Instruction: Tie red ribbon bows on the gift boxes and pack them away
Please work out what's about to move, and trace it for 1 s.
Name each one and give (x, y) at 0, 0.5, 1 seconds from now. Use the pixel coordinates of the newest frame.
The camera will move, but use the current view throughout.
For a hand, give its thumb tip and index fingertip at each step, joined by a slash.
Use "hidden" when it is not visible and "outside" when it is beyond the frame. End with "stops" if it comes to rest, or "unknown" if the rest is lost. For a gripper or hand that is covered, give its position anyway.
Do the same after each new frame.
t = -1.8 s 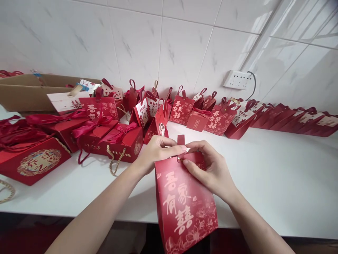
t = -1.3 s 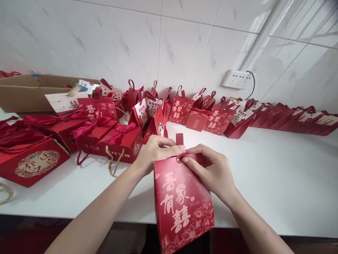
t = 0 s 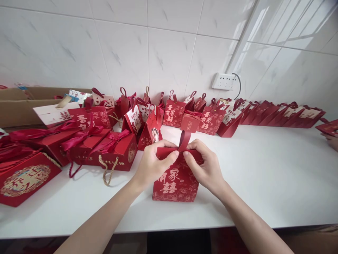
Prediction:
left hand: (178, 151)/(178, 151) (178, 152)/(178, 153) (182, 156)/(181, 157)

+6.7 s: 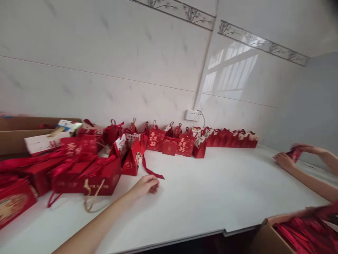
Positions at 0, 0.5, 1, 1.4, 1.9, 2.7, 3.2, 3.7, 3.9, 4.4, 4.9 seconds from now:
red gift box with white illustrated flap and window: (120, 147) (120, 147) (120, 147) (121, 146) (118, 132) (164, 173) (162, 175) (163, 175) (162, 175) (157, 184) (154, 181)
left hand: (162, 181)/(157, 184) (156, 173)/(156, 176) (154, 167)/(156, 171) (153, 175)/(154, 177) (152, 175)/(153, 176) (146, 161)/(149, 162) (159, 165)/(156, 159) (162, 155)/(162, 156) (162, 156)/(161, 157) (152, 157)/(156, 159) (156, 156)/(155, 159)

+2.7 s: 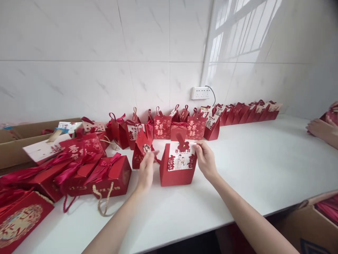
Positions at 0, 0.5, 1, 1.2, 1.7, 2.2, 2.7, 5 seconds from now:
red gift box with white illustrated flap and window: (178, 164) (175, 167) (177, 167) (176, 167) (172, 178) (168, 175) (169, 176) (167, 174)
left hand: (155, 154)/(159, 154) (170, 157)/(166, 149) (173, 145)/(172, 146) (172, 146)/(171, 147) (161, 150)/(166, 151) (166, 148)/(165, 151) (166, 148)/(165, 151) unknown
right hand: (194, 145)/(192, 149) (170, 143)/(169, 137) (173, 136)/(176, 140) (176, 136)/(177, 137) (166, 170)/(169, 155) (173, 158)/(173, 153) (175, 160)/(169, 158) (173, 158)/(168, 157)

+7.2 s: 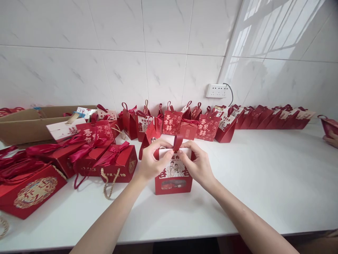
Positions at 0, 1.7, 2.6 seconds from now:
red gift box with white illustrated flap and window: (174, 172) (178, 149) (183, 144)
right hand: (180, 150)/(178, 151) (187, 143)/(182, 147) (192, 139)/(185, 143)

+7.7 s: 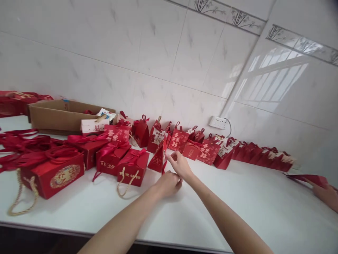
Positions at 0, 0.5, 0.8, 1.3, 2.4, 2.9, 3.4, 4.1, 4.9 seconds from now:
red gift box with cartoon bride and groom: (160, 157) (176, 157) (183, 165) (182, 177) (193, 193) (185, 175) (186, 180) stops
left hand: (179, 181)/(180, 183) (187, 186)/(188, 189) (181, 159)/(179, 152) (185, 154)/(183, 155) (194, 166)/(192, 166) (188, 158)/(187, 160) (187, 154)/(185, 157) (189, 156)/(186, 160) (188, 160)/(186, 160)
right hand: (168, 157)/(171, 159) (185, 152)/(183, 152) (189, 159)/(186, 159) (186, 165)/(183, 164) (185, 163)/(181, 167) (191, 159)/(189, 162) stops

